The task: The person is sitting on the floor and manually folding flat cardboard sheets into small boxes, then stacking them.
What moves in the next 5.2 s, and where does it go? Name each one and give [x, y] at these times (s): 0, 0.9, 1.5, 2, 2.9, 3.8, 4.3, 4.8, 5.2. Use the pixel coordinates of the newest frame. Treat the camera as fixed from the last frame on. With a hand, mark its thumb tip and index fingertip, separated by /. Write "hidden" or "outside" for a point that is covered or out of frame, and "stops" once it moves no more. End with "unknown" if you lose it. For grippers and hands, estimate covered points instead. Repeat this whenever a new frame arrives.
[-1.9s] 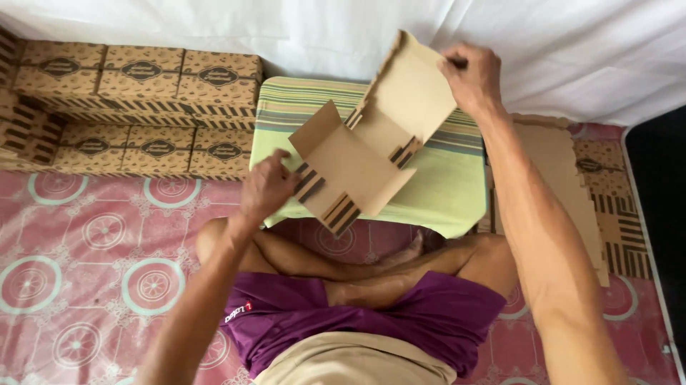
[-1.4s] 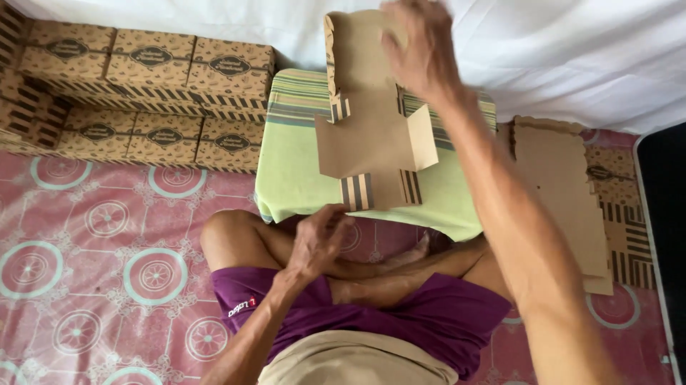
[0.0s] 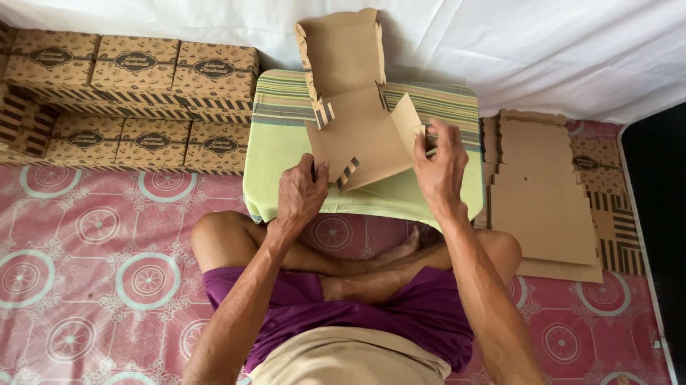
left hand: [324, 165]/[316, 177] [335, 168]/[328, 174] [332, 168]/[325, 172] [335, 173]/[324, 173] [338, 178]/[327, 174] [343, 175]/[334, 175] [344, 174]/[336, 176] [348, 171]/[342, 173] [340, 172]/[344, 182]
right hand: [421, 132]/[431, 118] [365, 166]/[365, 164] [353, 169]/[356, 173] stops

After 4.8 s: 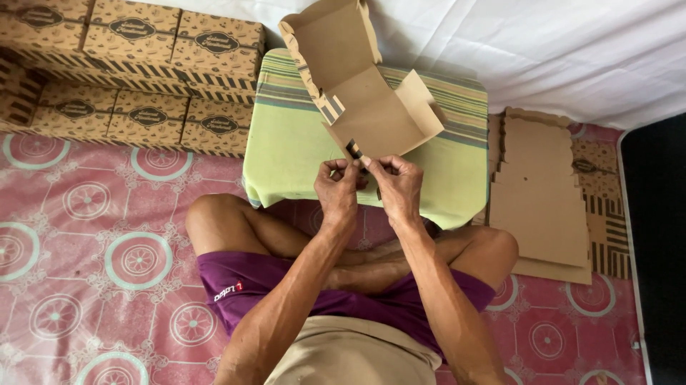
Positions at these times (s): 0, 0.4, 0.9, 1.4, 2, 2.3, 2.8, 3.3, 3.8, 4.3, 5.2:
brown cardboard box with striped flaps: [359, 92] [359, 93] [358, 92] [360, 92] [360, 92] [360, 91] [359, 92] [363, 92] [365, 88] [375, 94] [367, 105]
left hand: [355, 163]/[348, 165] [348, 164]/[351, 173] [357, 158]/[364, 168] [362, 156]/[358, 179] [360, 159]/[357, 179] [363, 161]/[358, 181] [348, 152]/[364, 177] [318, 129]/[325, 144] [318, 73]/[301, 80] [334, 85]/[328, 103] [311, 105]/[316, 124]
right hand: [365, 159]/[368, 164] [365, 160]/[367, 164] [366, 161]/[364, 168] [385, 166]/[377, 163] [372, 164]/[361, 160] [368, 165]/[361, 159] [373, 134]/[371, 137] [359, 164]/[368, 174] [360, 162]/[369, 173] [357, 169]/[365, 177] [348, 139]/[345, 135]

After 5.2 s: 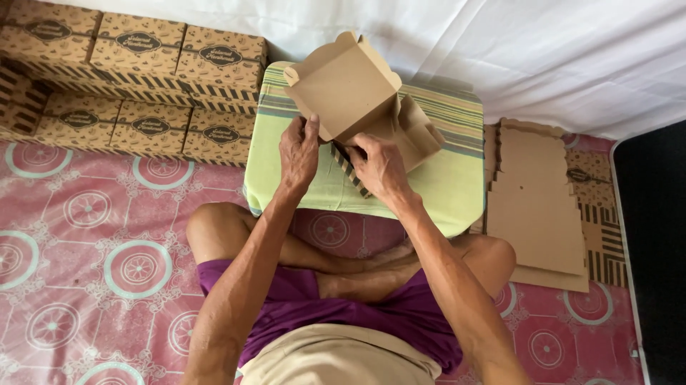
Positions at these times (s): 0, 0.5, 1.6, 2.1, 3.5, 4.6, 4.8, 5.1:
left hand: [312, 115]/[317, 134] [349, 150]/[337, 162] [335, 156]/[328, 158] [331, 159]/[318, 154] [337, 153]/[325, 154] [332, 146]/[338, 160] stops

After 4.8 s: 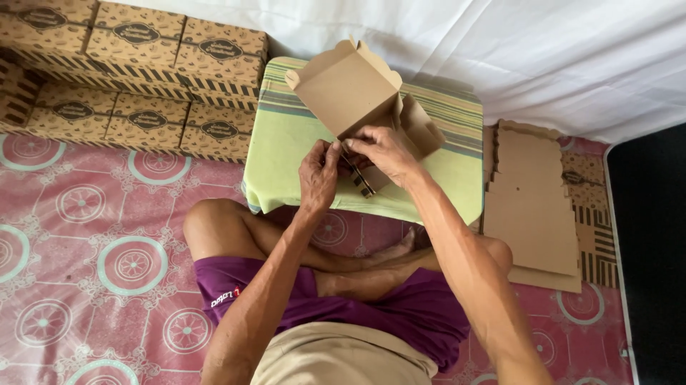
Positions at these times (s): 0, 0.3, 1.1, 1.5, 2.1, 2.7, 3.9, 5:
brown cardboard box with striped flaps: [369, 119] [369, 119] [365, 116] [367, 117] [366, 115] [365, 111] stops
left hand: [335, 143]/[340, 159] [335, 143]/[341, 159] [328, 157]/[333, 153] [329, 157]/[333, 152] [330, 155]/[332, 152] [332, 133]/[327, 138] [389, 166]/[383, 162] [389, 166]/[383, 166]
right hand: [349, 142]/[349, 142] [346, 140]/[349, 142] [337, 153]/[343, 154] [339, 149]/[346, 159] [335, 154]/[348, 139] [425, 148]/[430, 142] [400, 177]/[405, 170] [397, 174]/[403, 173]

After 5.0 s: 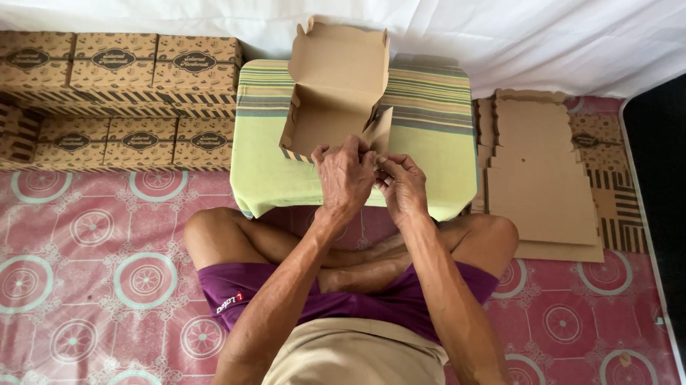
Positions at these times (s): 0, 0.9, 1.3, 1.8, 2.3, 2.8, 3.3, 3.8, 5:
brown cardboard box with striped flaps: [336, 98] [335, 96] [338, 98] [339, 104] [339, 103] [338, 104] [336, 103] [334, 107] [334, 113]
left hand: [371, 154]/[364, 155] [365, 145]/[362, 149] [366, 157]/[364, 159] [377, 157]/[376, 157] [371, 152]/[368, 157] [357, 139]/[352, 147] [355, 124]/[339, 133] [374, 111]/[366, 116] [370, 132]/[368, 131]
right hand: [380, 161]/[387, 158] [374, 155]/[379, 162] [375, 155]/[379, 162] [381, 150]/[392, 141] [384, 152]/[388, 164] [381, 149]/[395, 162] [370, 162]/[387, 171] [373, 157]/[381, 158] [379, 137]/[379, 146]

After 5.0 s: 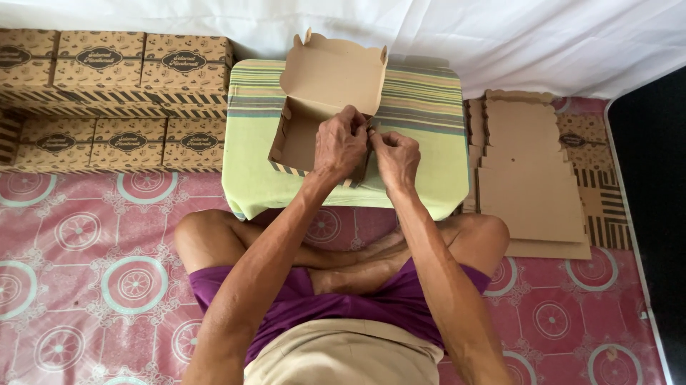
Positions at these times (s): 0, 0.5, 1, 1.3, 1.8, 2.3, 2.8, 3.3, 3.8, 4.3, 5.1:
right hand: [372, 134]/[372, 144] [374, 134]/[372, 147] [375, 130]/[376, 139] [377, 130]/[377, 137] [381, 132]/[383, 137] [375, 132]/[377, 137] [375, 134]/[379, 136] [374, 134]/[378, 138] [373, 134]/[377, 138] [372, 132]/[376, 138] [386, 130]/[377, 136]

